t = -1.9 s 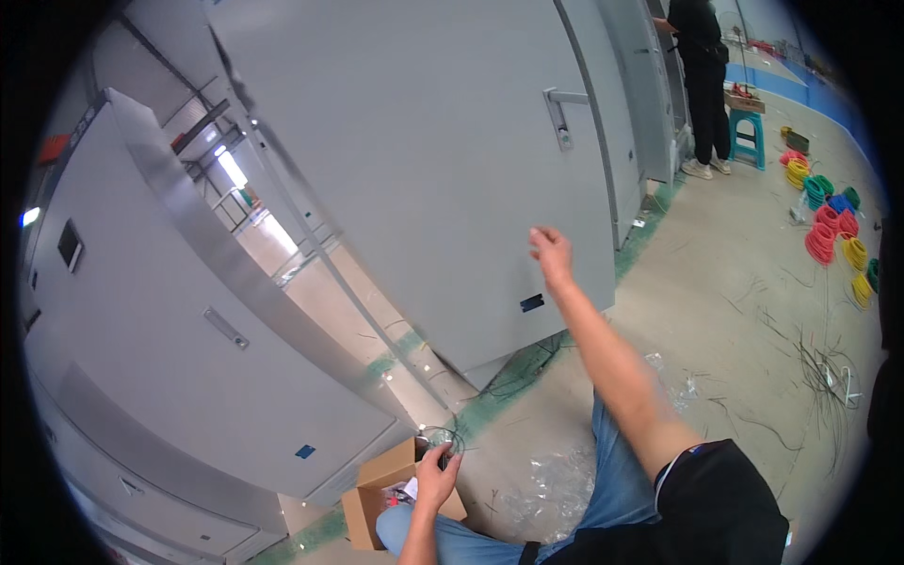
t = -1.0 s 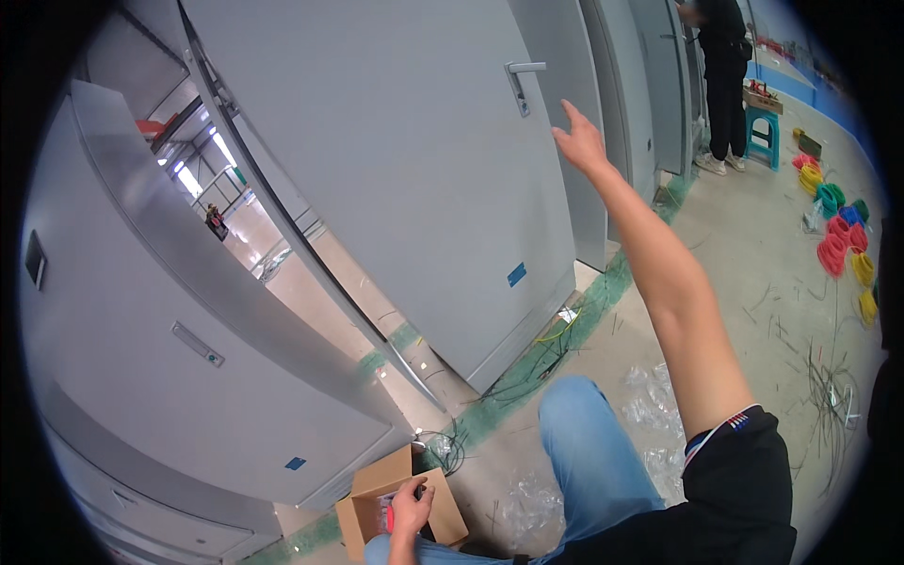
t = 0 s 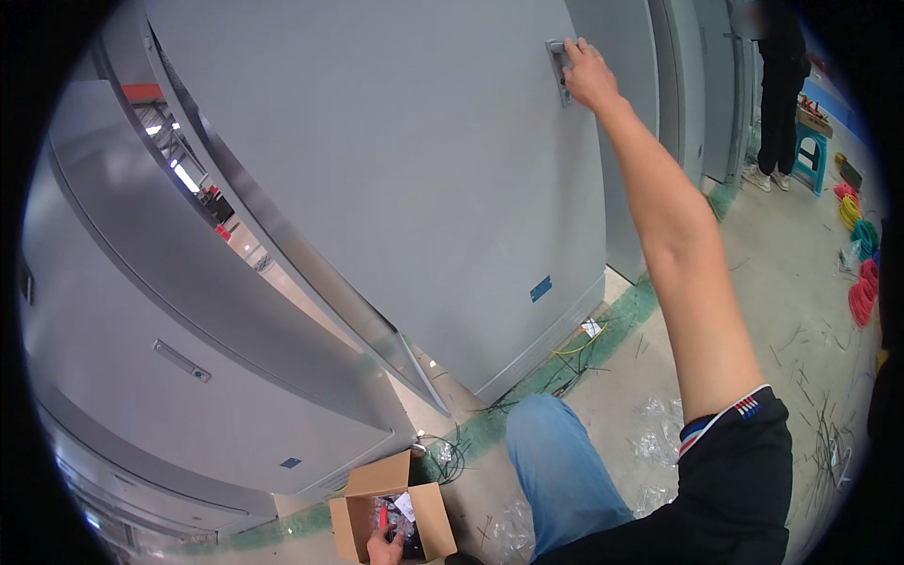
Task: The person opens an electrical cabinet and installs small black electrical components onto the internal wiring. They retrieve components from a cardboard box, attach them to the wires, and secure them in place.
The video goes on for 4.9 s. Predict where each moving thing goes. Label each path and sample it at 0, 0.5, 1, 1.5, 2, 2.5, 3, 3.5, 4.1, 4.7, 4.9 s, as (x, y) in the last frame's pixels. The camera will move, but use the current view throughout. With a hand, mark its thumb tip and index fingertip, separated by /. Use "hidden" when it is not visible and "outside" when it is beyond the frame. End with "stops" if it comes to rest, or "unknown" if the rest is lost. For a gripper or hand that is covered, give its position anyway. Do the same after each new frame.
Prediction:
grey cabinet door with lever handle: (424, 162) (426, 170) (302, 242) stops
grey cabinet door with paper sheet inside: (134, 353) (134, 353) (134, 353) (134, 353) (134, 353) (134, 353) (164, 391) (184, 383) (179, 376) (182, 369) (177, 362)
stack of black plastic plates: (391, 534) (402, 534) (404, 538) (398, 539) (406, 544) (437, 542) (462, 538) (403, 552) (391, 563) stops
left hand: (403, 532)/(390, 519) (413, 534)/(405, 527) (416, 538)/(406, 528) (408, 539)/(398, 528) (410, 546)/(403, 537) (440, 557)/(436, 551) (466, 545)/(467, 536) (408, 560)/(401, 545) outside/(389, 562) outside/(385, 555) outside/(383, 552)
right hand: (567, 64)/(568, 39) (559, 96)/(575, 69) (531, 251)/(537, 240) (281, 383)/(267, 355) (214, 360)/(218, 349) (210, 354)/(208, 343) (168, 368)/(178, 368) (195, 344)/(200, 340) (201, 337)/(201, 324) (205, 309)/(197, 305) (197, 304)/(191, 303)

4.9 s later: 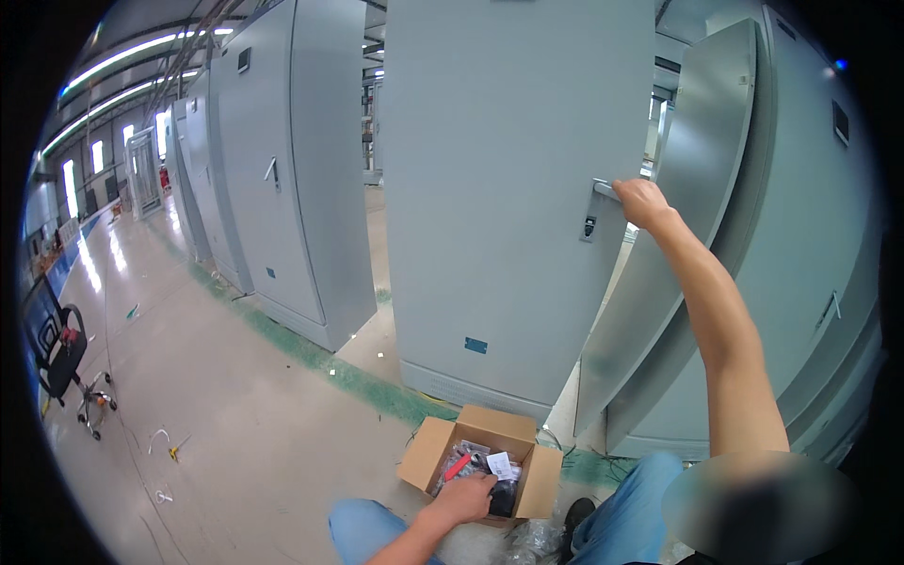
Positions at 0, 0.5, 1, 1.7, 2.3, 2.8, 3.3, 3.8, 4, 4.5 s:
grey cabinet door with paper sheet inside: (508, 191) (504, 196) (495, 208) (364, 187) (285, 177) (276, 161) (269, 169) (300, 145) stops
stack of black plastic plates: (492, 487) (496, 492) (487, 491) (381, 468) (231, 418) (212, 391) (202, 379) (349, 400) (450, 405) (478, 389)
left hand: (487, 499)/(493, 479) (492, 502)/(498, 483) (486, 496)/(488, 478) (413, 458)/(372, 431) (244, 415)/(230, 400) (224, 391)/(217, 378) (212, 380)/(206, 368) (340, 372)/(355, 373) (444, 380)/(461, 384) (482, 361)/(500, 372)
right hand: (632, 201)/(621, 193) (626, 201)/(619, 195) (605, 230)/(617, 216) (524, 512)/(520, 500) (527, 503)/(520, 488) (526, 478)/(524, 458) (524, 464)/(523, 448) (484, 432)/(492, 406) (457, 422)/(469, 389) (475, 400)/(486, 372)

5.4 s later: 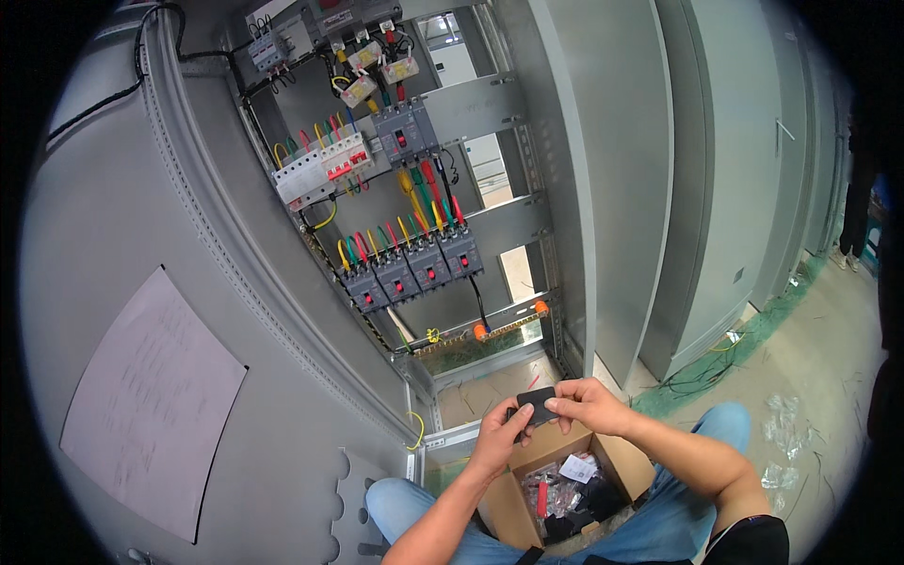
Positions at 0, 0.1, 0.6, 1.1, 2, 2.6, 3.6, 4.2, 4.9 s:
stack of black plastic plates: (534, 407) (528, 399) (491, 397) (478, 385) (487, 385) (491, 383) stops
left hand: (527, 406)/(528, 416) (520, 398)/(522, 407) (485, 394)/(485, 406) (474, 387)/(474, 397) (483, 385)/(483, 396) (487, 382)/(487, 395) stops
right hand: (550, 404)/(556, 416) (544, 399)/(551, 405) (427, 105)/(447, 95) (411, 83)/(426, 84) (378, 102)/(397, 95) (369, 110)/(396, 98) (392, 47)/(392, 42) (397, 49)/(385, 36) (383, 106)/(398, 95)

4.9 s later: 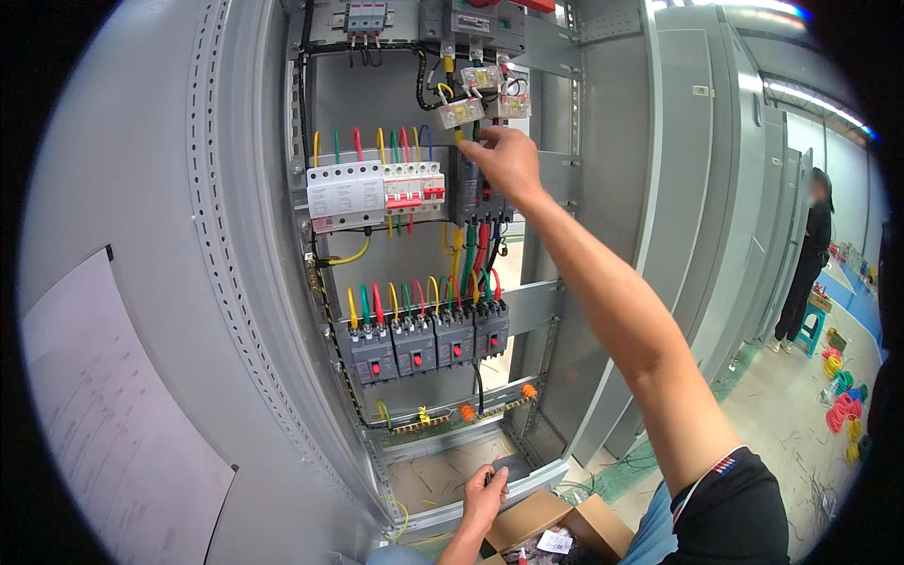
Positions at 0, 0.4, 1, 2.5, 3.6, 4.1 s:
stack of black plastic plates: (508, 469) (509, 467) (504, 470) (489, 450) (466, 452) (460, 452)
black plastic plate: hidden hidden hidden (513, 418) (543, 184) (522, 140)
left hand: (504, 470)/(501, 482) (505, 466)/(505, 475) (499, 471)/(497, 482) (493, 426)/(497, 433) (483, 435)/(477, 431) (476, 437)/(472, 437)
right hand: (467, 142)/(480, 137) (440, 134)/(464, 135) (494, 130)/(510, 136) (522, 401)/(507, 408) (525, 191)/(526, 204) (514, 140)/(520, 143)

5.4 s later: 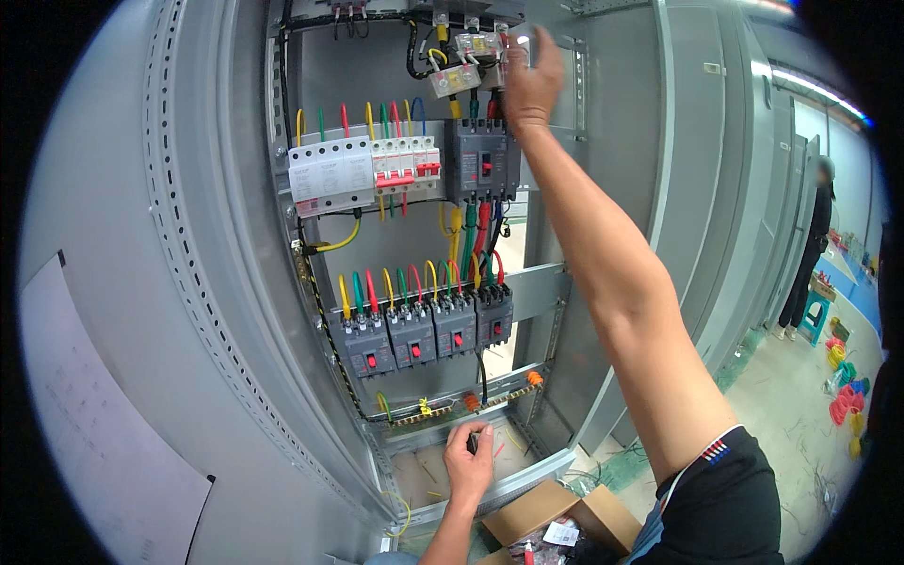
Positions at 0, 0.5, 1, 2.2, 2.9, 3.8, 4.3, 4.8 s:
stack of black plastic plates: (472, 442) (471, 439) (468, 448) (465, 451) (481, 458) stops
black plastic plate: hidden hidden hidden hidden (490, 429) (486, 421) (511, 117) (502, 112)
left hand: (490, 428)/(485, 426) (480, 421)/(492, 426) (443, 422)/(475, 417) (438, 425)/(473, 417) (465, 427)/(488, 421) (467, 431)/(469, 433) (479, 427)/(489, 426) (470, 427)/(481, 426)
right hand: (508, 34)/(537, 25) (490, 39)/(532, 26) (494, 287)/(498, 276) (476, 365)/(469, 320) (496, 422)/(495, 428) (488, 432)/(490, 421) (509, 123)/(516, 128) (503, 118)/(508, 118)

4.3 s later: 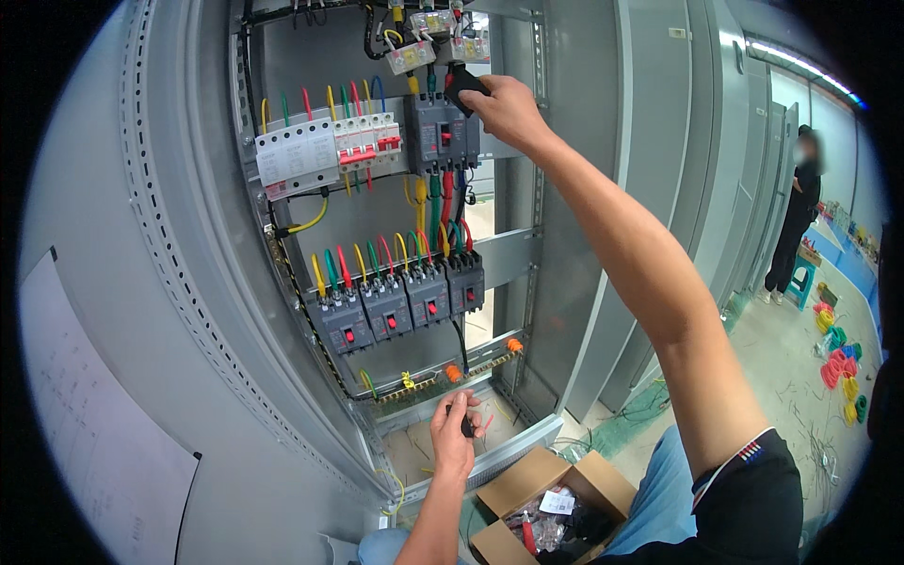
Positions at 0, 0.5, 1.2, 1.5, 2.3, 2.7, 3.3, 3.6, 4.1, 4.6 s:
stack of black plastic plates: (466, 425) (459, 425) (462, 428) (464, 429) (462, 420) (455, 421) (444, 423) (457, 429) stops
black plastic plate: (465, 88) (457, 84) (445, 73) stops
right hand: (464, 94)/(472, 98) (458, 90)/(465, 90) (444, 77)/(455, 82) (433, 62)/(462, 76) (473, 26)/(498, 17) (446, 85)/(457, 94) (428, 235)/(436, 204) (468, 450)/(452, 414) (486, 370)/(482, 387) (482, 385)/(485, 351)

